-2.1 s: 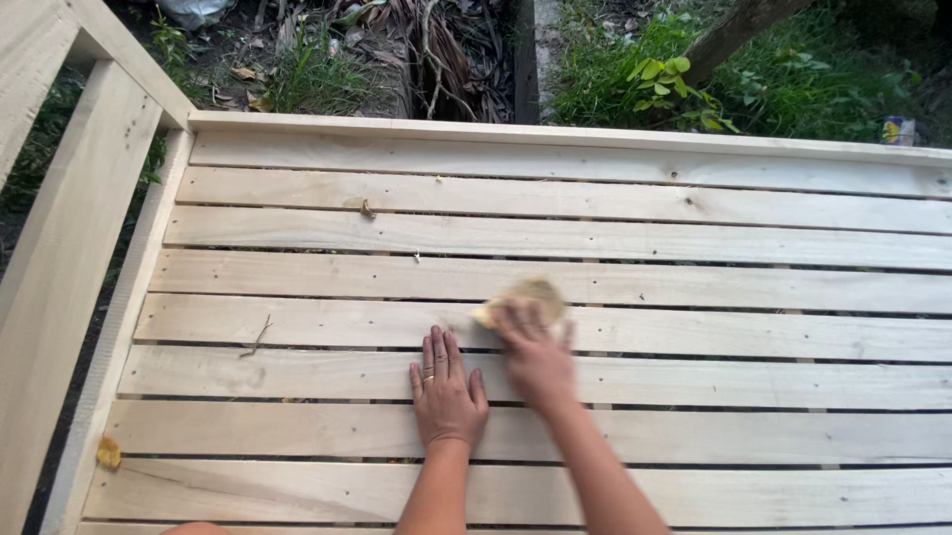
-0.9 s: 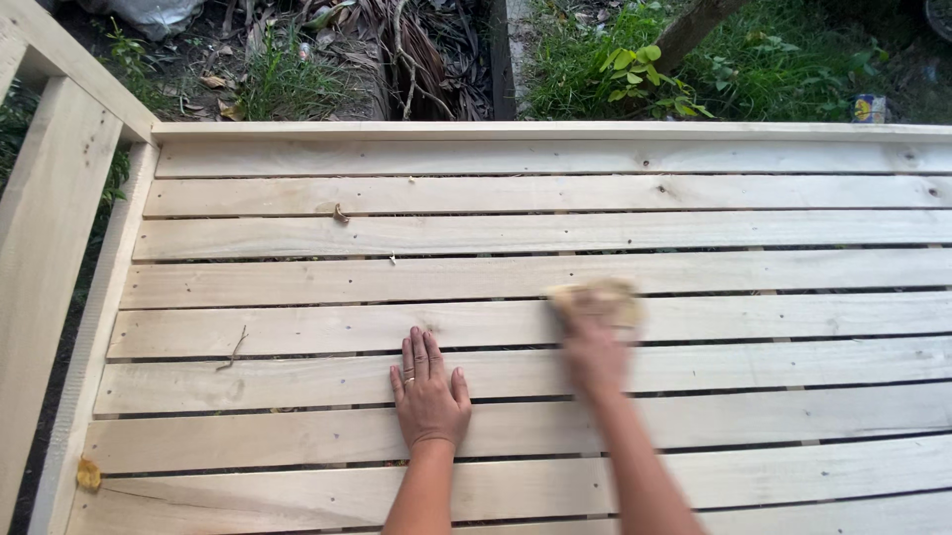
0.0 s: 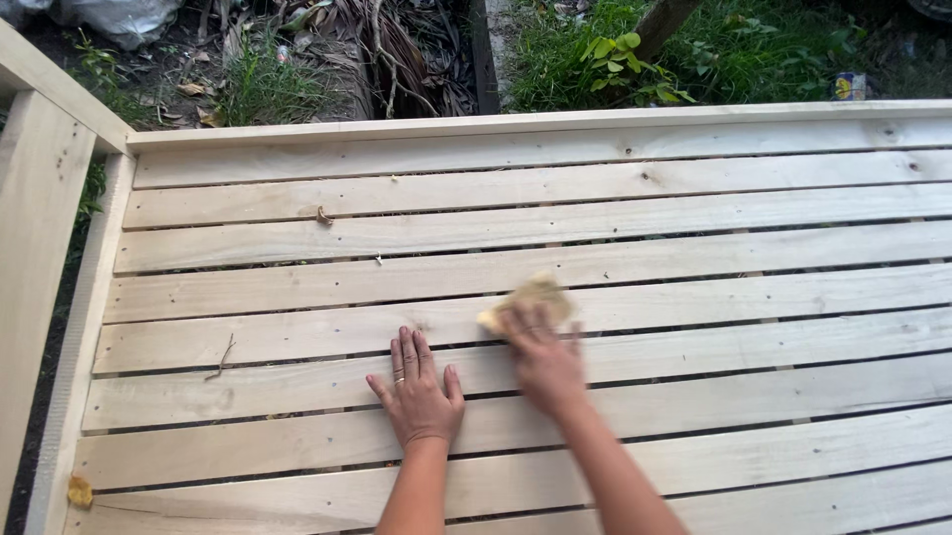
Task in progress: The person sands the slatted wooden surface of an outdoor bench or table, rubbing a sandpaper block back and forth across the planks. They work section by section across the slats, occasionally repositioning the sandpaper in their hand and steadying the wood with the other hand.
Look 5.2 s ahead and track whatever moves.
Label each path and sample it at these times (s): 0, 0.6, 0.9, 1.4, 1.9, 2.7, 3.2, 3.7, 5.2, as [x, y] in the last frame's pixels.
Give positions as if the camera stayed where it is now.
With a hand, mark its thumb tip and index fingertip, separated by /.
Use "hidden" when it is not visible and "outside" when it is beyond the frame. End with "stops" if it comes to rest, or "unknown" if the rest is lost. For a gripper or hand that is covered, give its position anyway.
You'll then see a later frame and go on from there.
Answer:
tan and black sandpaper sheet: [528, 308] [470, 301] [626, 298] [614, 286] [611, 287] [551, 290] [619, 293] [764, 324] [546, 310]
left hand: [449, 369]/[415, 332] [459, 380]/[420, 337] [459, 372]/[423, 335] [461, 373]/[427, 336] [461, 374]/[424, 336] [464, 374]/[429, 336] [463, 375]/[427, 336] [457, 374]/[421, 336] [554, 317]/[561, 303]
right hand: [521, 350]/[510, 313] [458, 340]/[449, 304] [593, 323]/[596, 287] [580, 301]/[571, 284] [579, 299]/[576, 286] [517, 308]/[516, 298] [589, 310]/[584, 290] [720, 321]/[738, 297] [695, 330]/[683, 320]

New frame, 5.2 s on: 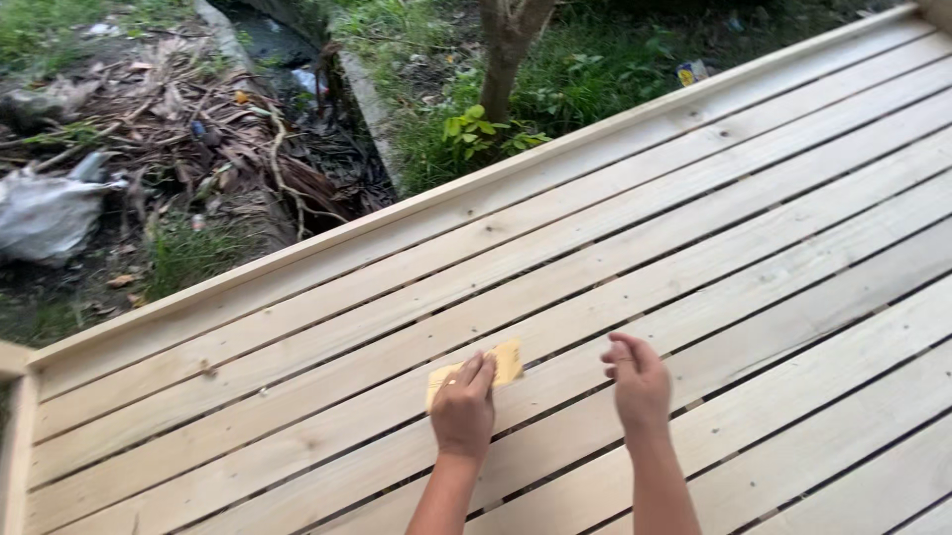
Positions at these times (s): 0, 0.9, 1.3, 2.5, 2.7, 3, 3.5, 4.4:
tan and black sandpaper sheet: [476, 374] [507, 407] [628, 301] [458, 402] [543, 362] [573, 309] [545, 331] [502, 365]
left hand: [485, 378]/[489, 362] [529, 432]/[529, 390] [641, 327]/[645, 294] [486, 423]/[479, 383] [563, 387]/[559, 350] [591, 326]/[588, 296] [563, 355]/[561, 317] [520, 384]/[519, 350]
right hand: [615, 343]/[605, 336] [638, 344]/[638, 335] [653, 344]/[644, 333] [627, 331]/[614, 319] [637, 332]/[621, 320] [656, 330]/[635, 319] [631, 330]/[620, 320] [640, 327]/[629, 317]

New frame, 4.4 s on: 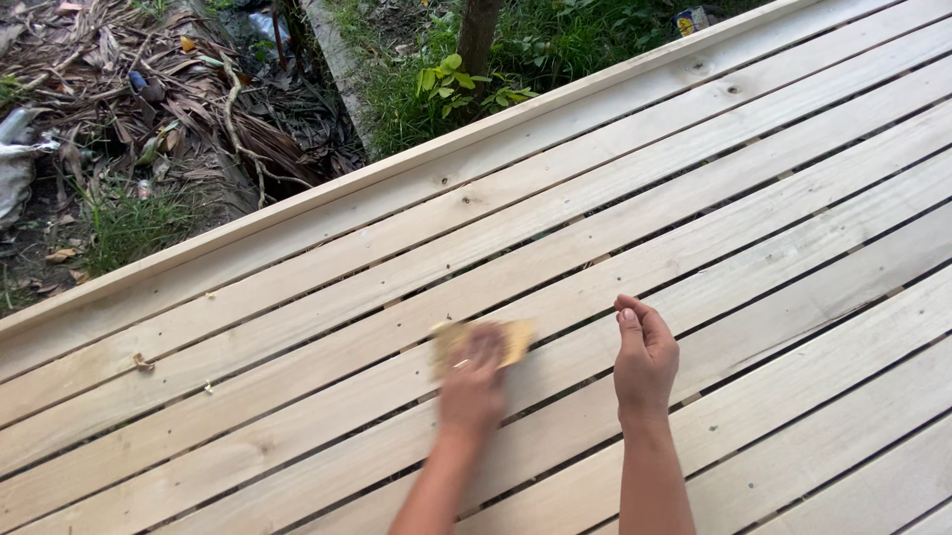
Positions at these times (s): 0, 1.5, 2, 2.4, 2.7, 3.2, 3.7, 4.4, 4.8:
tan and black sandpaper sheet: [482, 346] [566, 307] [350, 406] [490, 338] [291, 448] [523, 323] [344, 368] [403, 360] [467, 338]
left hand: [501, 367]/[500, 330] [578, 335]/[586, 298] [379, 418]/[368, 382] [501, 365]/[503, 330] [325, 453]/[308, 418] [542, 349]/[536, 312] [371, 373]/[356, 343] [427, 380]/[423, 344] [489, 360]/[486, 325]
right hand: [630, 310]/[618, 297] [690, 317]/[670, 295] [600, 303]/[590, 277] [604, 306]/[597, 280] [559, 314]/[555, 284] [582, 309]/[572, 288] [556, 314]/[545, 295] [549, 322]/[537, 305] [566, 318]/[555, 301]

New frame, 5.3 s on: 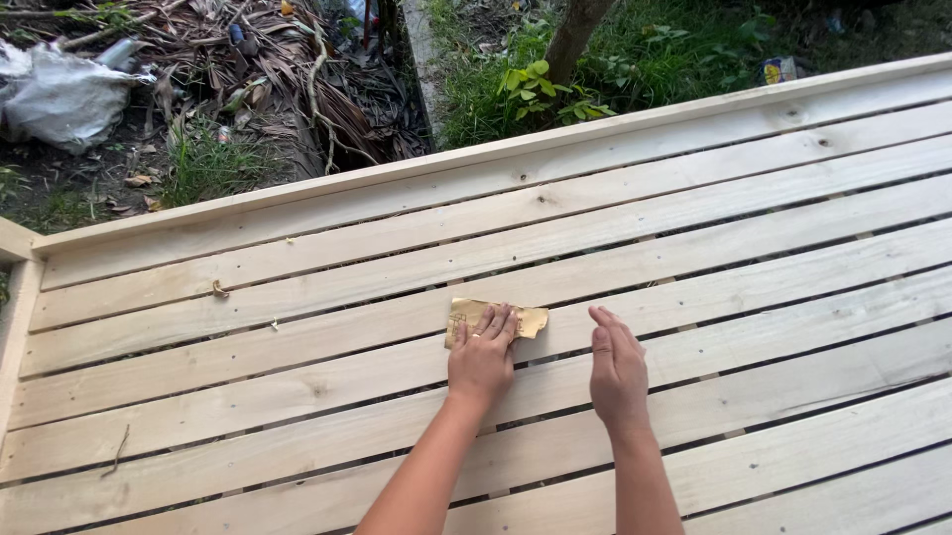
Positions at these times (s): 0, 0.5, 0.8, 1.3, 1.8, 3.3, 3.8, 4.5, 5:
tan and black sandpaper sheet: [495, 322] [569, 352] [614, 333] [629, 281] [621, 289] [481, 300] [420, 317] [468, 307] [554, 280]
left hand: [511, 344]/[517, 312] [539, 342]/[548, 351] [401, 363]/[372, 335] [423, 368]/[397, 335] [430, 367]/[402, 334] [429, 368]/[400, 335] [296, 405]/[239, 404] [321, 392]/[267, 391] [319, 392]/[265, 388]
right hand: [601, 326]/[590, 308] [564, 348]/[567, 334] [592, 347]/[600, 313] [599, 297]/[615, 261] [584, 307]/[596, 278] [474, 332]/[464, 298] [419, 348]/[401, 307] [459, 337]/[449, 292] [541, 301]/[547, 260]

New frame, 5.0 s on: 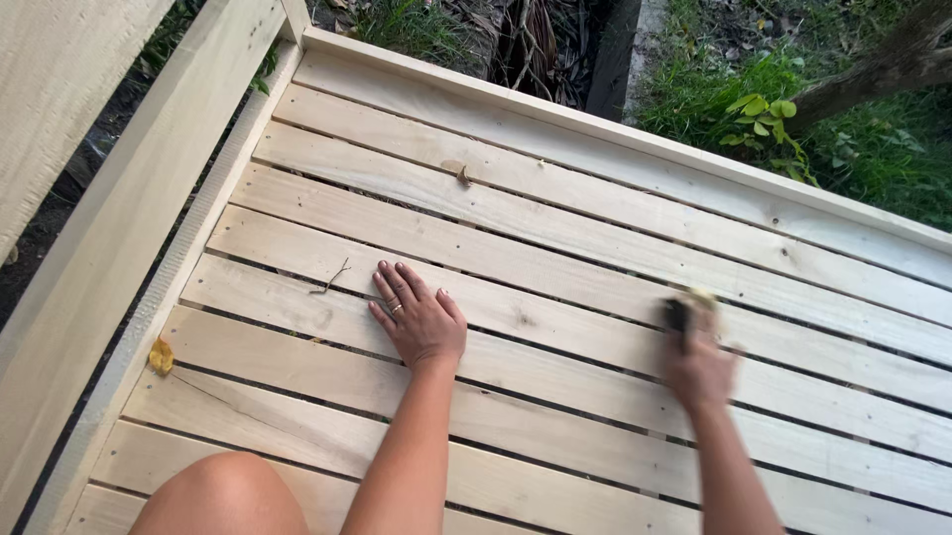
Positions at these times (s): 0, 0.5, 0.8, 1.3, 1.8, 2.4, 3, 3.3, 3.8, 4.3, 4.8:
tan and black sandpaper sheet: [692, 315] [508, 258] [714, 329] [612, 297] [503, 265] [532, 265] [559, 264] [516, 253] [669, 305] [644, 290] [511, 255]
right hand: [669, 326]/[693, 293] [503, 291]/[498, 255] [680, 329]/[698, 299] [597, 327]/[592, 296] [508, 304]/[493, 274] [525, 301]/[517, 264] [549, 296]/[544, 268] [500, 294]/[493, 252] [640, 317]/[651, 285] [629, 304]/[642, 272] [510, 292]/[506, 251]

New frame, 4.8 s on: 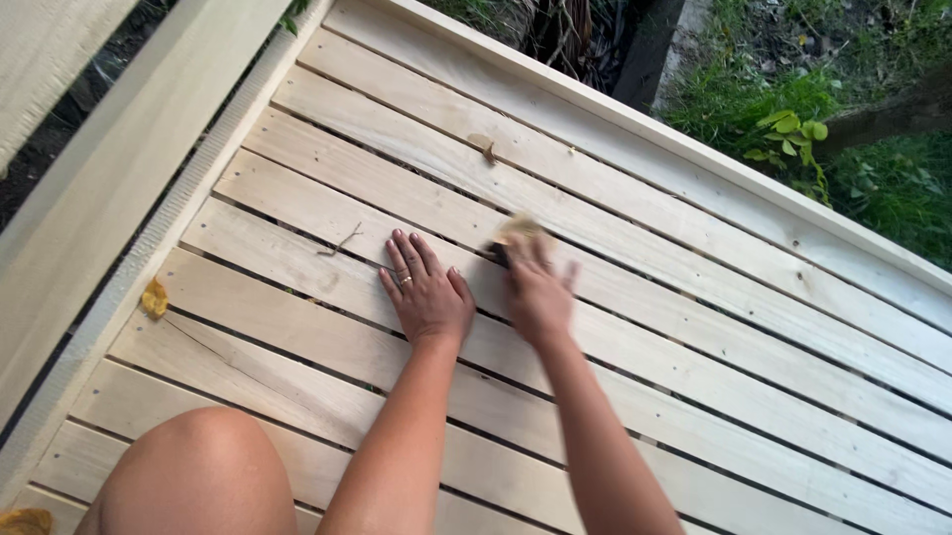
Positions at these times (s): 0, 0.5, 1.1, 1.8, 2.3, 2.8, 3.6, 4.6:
tan and black sandpaper sheet: [519, 241] [512, 238] [519, 260] [564, 280] [787, 387] [657, 354] [808, 405] [741, 351]
left hand: [452, 270]/[409, 233] [451, 271]/[408, 235] [449, 270]/[406, 234] [446, 269]/[404, 232] [437, 268]/[395, 230] [458, 265]/[432, 224] [589, 349]/[583, 302] [593, 351]/[587, 304]
right hand: [512, 278]/[514, 236] [488, 273]/[496, 231] [520, 315]/[516, 263] [545, 316]/[558, 268] [755, 377]/[793, 370] [642, 387]/[650, 341] [779, 400]/[806, 372] [726, 368]/[741, 324]

